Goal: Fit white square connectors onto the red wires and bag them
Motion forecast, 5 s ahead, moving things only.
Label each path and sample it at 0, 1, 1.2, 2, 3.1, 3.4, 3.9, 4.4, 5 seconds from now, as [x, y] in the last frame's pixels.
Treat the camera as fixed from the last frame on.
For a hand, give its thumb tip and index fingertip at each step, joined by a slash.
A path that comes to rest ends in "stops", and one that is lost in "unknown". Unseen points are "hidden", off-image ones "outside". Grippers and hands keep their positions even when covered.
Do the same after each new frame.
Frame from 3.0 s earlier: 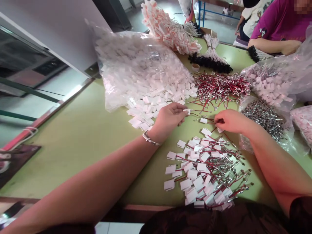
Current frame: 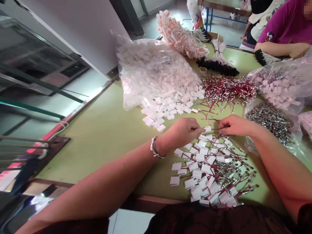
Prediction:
white square connector: hidden hidden hidden [192, 110] [207, 125] [200, 132] hidden hidden hidden
white square connector: hidden hidden hidden hidden hidden [198, 113] [201, 123] stops
left hand: [204, 129]/[197, 138] [203, 121]/[202, 127] [207, 124]/[206, 129] [194, 114]/[192, 109] [207, 125]/[208, 124] [202, 116]/[198, 112] [202, 127]/[202, 124] [185, 109]/[188, 110] [186, 112]/[191, 105]
right hand: [220, 133]/[223, 135] [225, 111]/[222, 114] [216, 121]/[208, 122] [218, 118]/[218, 121] [210, 126]/[216, 132] [215, 133]/[214, 135] [214, 145]/[214, 150] [218, 123]/[219, 124] [217, 120]/[217, 124]

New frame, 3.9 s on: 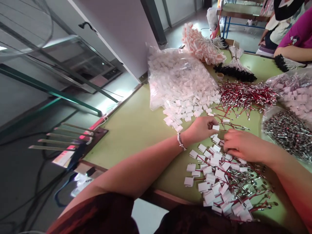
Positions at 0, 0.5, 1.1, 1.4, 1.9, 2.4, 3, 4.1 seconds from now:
white square connector: hidden hidden [201, 112] [218, 125] [219, 123] [219, 124] [219, 123] [222, 124]
red wire with metal ends: hidden [235, 130] [231, 125] [226, 127] [228, 123] [227, 125] stops
left hand: [216, 132]/[217, 128] [201, 113]/[204, 114] [202, 116]/[207, 109] [219, 129]/[221, 123] [220, 128]/[221, 122] [221, 127]/[221, 122] [221, 124]/[220, 121] [223, 126]/[220, 123]
right hand: [228, 151]/[228, 156] [235, 129]/[236, 130] [233, 126]/[233, 130] [229, 128]/[227, 132] [233, 127]/[230, 131] [231, 128]/[230, 133] [232, 128]/[234, 134] [227, 126]/[232, 134]

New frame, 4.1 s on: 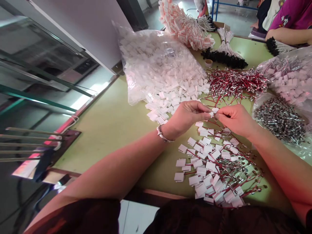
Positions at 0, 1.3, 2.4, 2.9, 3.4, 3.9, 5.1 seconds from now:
white square connector: [212, 114] [200, 143] [204, 145] [199, 152] hidden hidden hidden
white square connector: hidden hidden hidden hidden hidden [204, 119] [199, 127]
left hand: [212, 117]/[209, 113] [199, 149]/[202, 146] [204, 149]/[205, 146] [196, 159]/[203, 156] [195, 156]/[195, 156] [201, 119]/[204, 119] [206, 113]/[206, 123]
right hand: [217, 116]/[223, 125] [227, 115]/[230, 121] [227, 119]/[228, 122] [219, 112]/[216, 114] [225, 132]/[226, 137] [220, 117]/[220, 118] [225, 129]/[231, 132]

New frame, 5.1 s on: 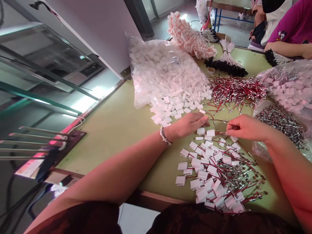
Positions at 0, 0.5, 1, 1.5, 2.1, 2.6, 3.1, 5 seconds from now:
white square connector: hidden hidden hidden hidden hidden hidden [206, 118] [202, 135]
red wire with metal ends: hidden hidden hidden [219, 120] [219, 120] [218, 120] [216, 120] [212, 138]
left hand: [208, 118]/[208, 128] [215, 131]/[210, 138] [215, 136]/[212, 141] [219, 145]/[221, 151] [190, 105]/[194, 106] [186, 112]/[188, 114] [203, 115]/[206, 115] [201, 112]/[205, 108]
right hand: [226, 134]/[232, 137] [232, 144]/[235, 148] [239, 140]/[243, 143] [236, 132]/[234, 136] [229, 121]/[226, 125] [226, 124]/[226, 127] [223, 122]/[222, 127] [223, 123]/[223, 127]

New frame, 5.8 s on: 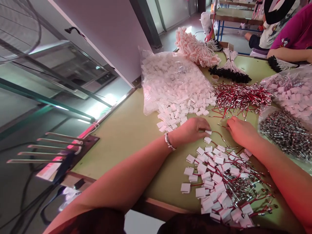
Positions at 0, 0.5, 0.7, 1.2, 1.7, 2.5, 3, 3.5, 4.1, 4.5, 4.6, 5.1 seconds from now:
white square connector: hidden hidden hidden [209, 121] [225, 118] [225, 128] [214, 134] [216, 146] stops
red wire with metal ends: hidden [224, 123] [223, 123] [226, 123] [230, 122] [229, 128] [220, 135] hidden hidden hidden hidden hidden
red wire with metal ends: hidden hidden hidden hidden hidden hidden hidden hidden [218, 123] [221, 121] [221, 121] [236, 124]
left hand: [211, 135]/[211, 136] [206, 116]/[207, 116] [210, 118]/[208, 118] [207, 121]/[212, 119] [224, 122]/[226, 113] [227, 132]/[225, 128] [210, 115]/[211, 119] [218, 122]/[219, 127] [219, 117]/[220, 120] [226, 111]/[221, 115] [225, 112]/[227, 115] [232, 115]/[233, 118]
right hand: [229, 127]/[230, 129] [229, 125]/[227, 128] [230, 125]/[229, 129] [232, 126]/[232, 131] [234, 123]/[233, 129] [230, 129]/[231, 136] [219, 135]/[217, 137] [223, 152]/[226, 157] [227, 171]/[228, 176] [227, 160]/[224, 164] [235, 150]/[232, 154] [273, 123]/[270, 124]

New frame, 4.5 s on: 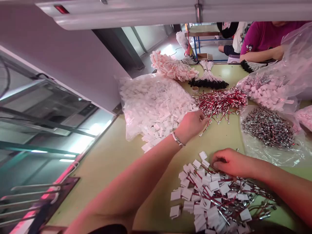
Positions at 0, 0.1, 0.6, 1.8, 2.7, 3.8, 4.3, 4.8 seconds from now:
red wire with metal ends: [204, 129] [204, 128] [219, 128] [222, 130] [223, 134] [217, 136] stops
left hand: [206, 118]/[203, 122] [207, 120]/[209, 121] [214, 120]/[216, 123] [224, 129]/[226, 133] [221, 134]/[223, 137] [215, 121]/[218, 128] [224, 130]/[222, 139] [219, 137]/[219, 142]
right hand: [215, 167]/[213, 171] [220, 155]/[218, 159] [252, 120]/[251, 120] [228, 127]/[228, 133] [224, 133]/[230, 140] [245, 122]/[247, 124] [228, 129]/[228, 132] [226, 135]/[231, 141]

